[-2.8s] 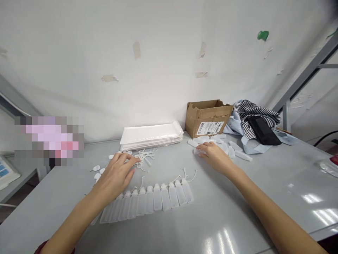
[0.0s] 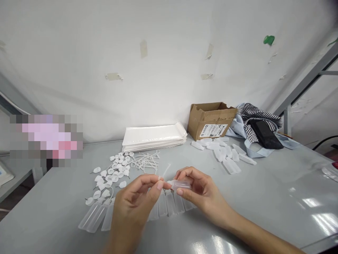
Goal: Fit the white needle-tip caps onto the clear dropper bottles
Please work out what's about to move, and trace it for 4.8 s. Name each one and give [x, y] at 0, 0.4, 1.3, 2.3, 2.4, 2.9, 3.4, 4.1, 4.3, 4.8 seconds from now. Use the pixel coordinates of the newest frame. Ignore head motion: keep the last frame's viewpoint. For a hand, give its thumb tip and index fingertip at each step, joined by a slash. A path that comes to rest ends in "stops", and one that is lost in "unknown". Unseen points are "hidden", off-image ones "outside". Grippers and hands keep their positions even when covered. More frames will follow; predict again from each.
clear dropper bottle: [181, 186] [183, 187] [186, 186] [182, 189] [182, 187] [182, 185] [183, 190] [178, 196] [179, 197] [199, 200]
white cap with thin strap: [163, 178] [168, 184] [176, 187] [175, 187] [176, 185] [178, 179] [178, 179] [175, 184] [176, 183] [196, 187]
left hand: [161, 182]/[162, 185] [165, 180]/[160, 178] [171, 185]/[173, 188] [173, 193]/[180, 184] [171, 194]/[178, 180] [175, 202]/[179, 178] [179, 195]/[178, 177] [171, 200]/[178, 180] [173, 203]/[182, 180] [201, 214]/[201, 192]
right hand: [176, 191]/[179, 185] [179, 192]/[182, 188] [181, 192]/[189, 190] [178, 191]/[176, 180] [179, 189]/[175, 181] [183, 183]/[179, 180] [183, 182]/[180, 180] [185, 175]/[188, 178] [190, 184]/[194, 181] [216, 185]/[212, 185]

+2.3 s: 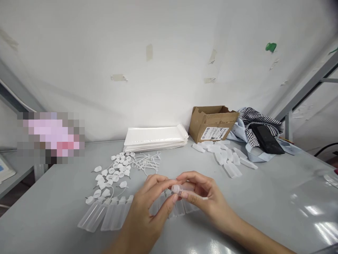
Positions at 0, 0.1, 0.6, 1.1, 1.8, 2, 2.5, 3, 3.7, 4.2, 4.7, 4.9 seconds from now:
clear dropper bottle: [182, 190] [183, 188] [184, 186] [185, 192] [181, 198] [182, 199] [202, 202] [201, 196] [200, 193] stops
white cap with thin strap: [176, 189] [177, 186] [180, 180] [180, 181] [177, 185] [178, 185] [199, 189] [198, 184] [195, 181] stops
left hand: [174, 194]/[181, 185] [172, 195]/[179, 181] [176, 203]/[181, 180] [180, 197]/[180, 178] [172, 202]/[180, 181] [174, 204]/[183, 181] [202, 216]/[202, 195] [205, 205]/[200, 188] [201, 200]/[197, 187] [201, 202]/[195, 180] [202, 200]/[197, 186] [201, 201]/[198, 188]
right hand: [180, 192]/[178, 182] [181, 190]/[177, 182] [185, 184]/[181, 181] [185, 183]/[181, 181] [187, 177]/[189, 180] [191, 185]/[195, 183] [217, 188]/[213, 188] [217, 183]/[209, 181] [203, 182]/[196, 183] [205, 182]/[196, 184] [208, 181]/[201, 185] [207, 179]/[200, 184]

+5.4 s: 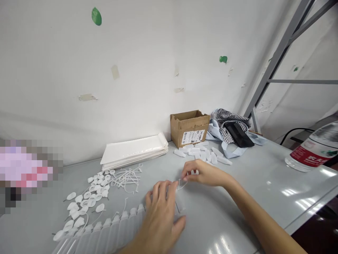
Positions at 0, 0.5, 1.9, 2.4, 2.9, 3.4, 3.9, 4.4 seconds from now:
clear dropper bottle: [180, 201] [173, 205] stops
clear dropper bottle: hidden hidden [196, 161] [194, 160] [193, 158] [158, 196] [156, 198] [156, 201]
white cap with thin strap: hidden hidden [112, 176] [106, 173] [109, 174] [144, 196] [147, 197] [148, 201]
left hand: [179, 215]/[178, 185] [119, 180]/[123, 178] [110, 179]/[115, 177] [105, 177]/[107, 169] [107, 177]/[107, 173] [140, 196]/[143, 194] [139, 203]/[146, 201] [141, 207]/[146, 200]
right hand: [186, 180]/[182, 183] [198, 159]/[200, 156] [202, 164]/[189, 163] [198, 163]/[189, 158] [196, 161]/[189, 157] [156, 200]/[148, 194] [155, 204]/[147, 195] [153, 207]/[147, 200]

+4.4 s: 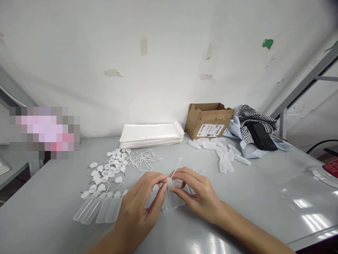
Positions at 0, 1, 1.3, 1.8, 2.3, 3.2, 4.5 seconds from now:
clear dropper bottle: [176, 183] [175, 180] [177, 181] [174, 191] [177, 195] [202, 184] [195, 190]
white cap with thin strap: [170, 181] [170, 177] [174, 175] [174, 179] [177, 181] [205, 173] [200, 179]
left hand: [162, 185]/[169, 181] [164, 186]/[169, 173] [171, 192]/[173, 172] [171, 193]/[176, 177] [172, 196]/[179, 181] [203, 190]/[200, 178] [199, 184]/[186, 166]
right hand: [173, 188]/[169, 181] [173, 187]/[170, 175] [173, 186]/[172, 176] [174, 186]/[171, 180] [179, 183]/[176, 186] [212, 168]/[207, 173] [205, 168]/[202, 167]

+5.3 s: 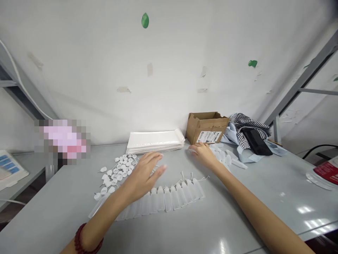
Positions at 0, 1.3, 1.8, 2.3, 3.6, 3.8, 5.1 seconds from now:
clear dropper bottle: hidden [170, 171] [170, 174] [168, 180] [171, 181] [179, 179] [203, 186]
white cap with thin strap: hidden [159, 170] [162, 175] [165, 177] [169, 173] [175, 170] [196, 176]
left hand: [165, 167]/[165, 159] [160, 170]/[161, 172] [163, 174]/[160, 175] [164, 175]/[166, 176] [168, 184]/[172, 170] [177, 184]/[181, 169] [204, 192]/[202, 182]

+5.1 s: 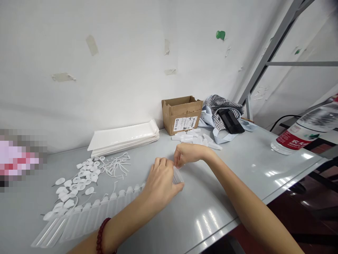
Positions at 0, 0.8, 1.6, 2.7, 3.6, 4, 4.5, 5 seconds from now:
white cap with thin strap: [174, 166] [176, 169] [181, 167] hidden hidden hidden hidden hidden
clear dropper bottle: hidden hidden hidden [162, 155] [156, 155] [152, 160] [140, 177] [139, 181]
white cap with thin strap: hidden hidden hidden [111, 159] [93, 162] [97, 162] [131, 174] [132, 181]
left hand: [178, 182]/[175, 172] [179, 184]/[173, 161] [109, 169]/[115, 168] [108, 162]/[114, 159] [94, 154]/[98, 153] [97, 155]/[105, 155] [129, 179]/[130, 173] [133, 182]/[136, 179]
right hand: [180, 167]/[176, 169] [182, 155]/[182, 156] [189, 155]/[191, 151] [159, 156]/[157, 155] [155, 158]/[151, 153] [151, 162]/[148, 156] [138, 182]/[137, 171] [139, 188]/[127, 175]

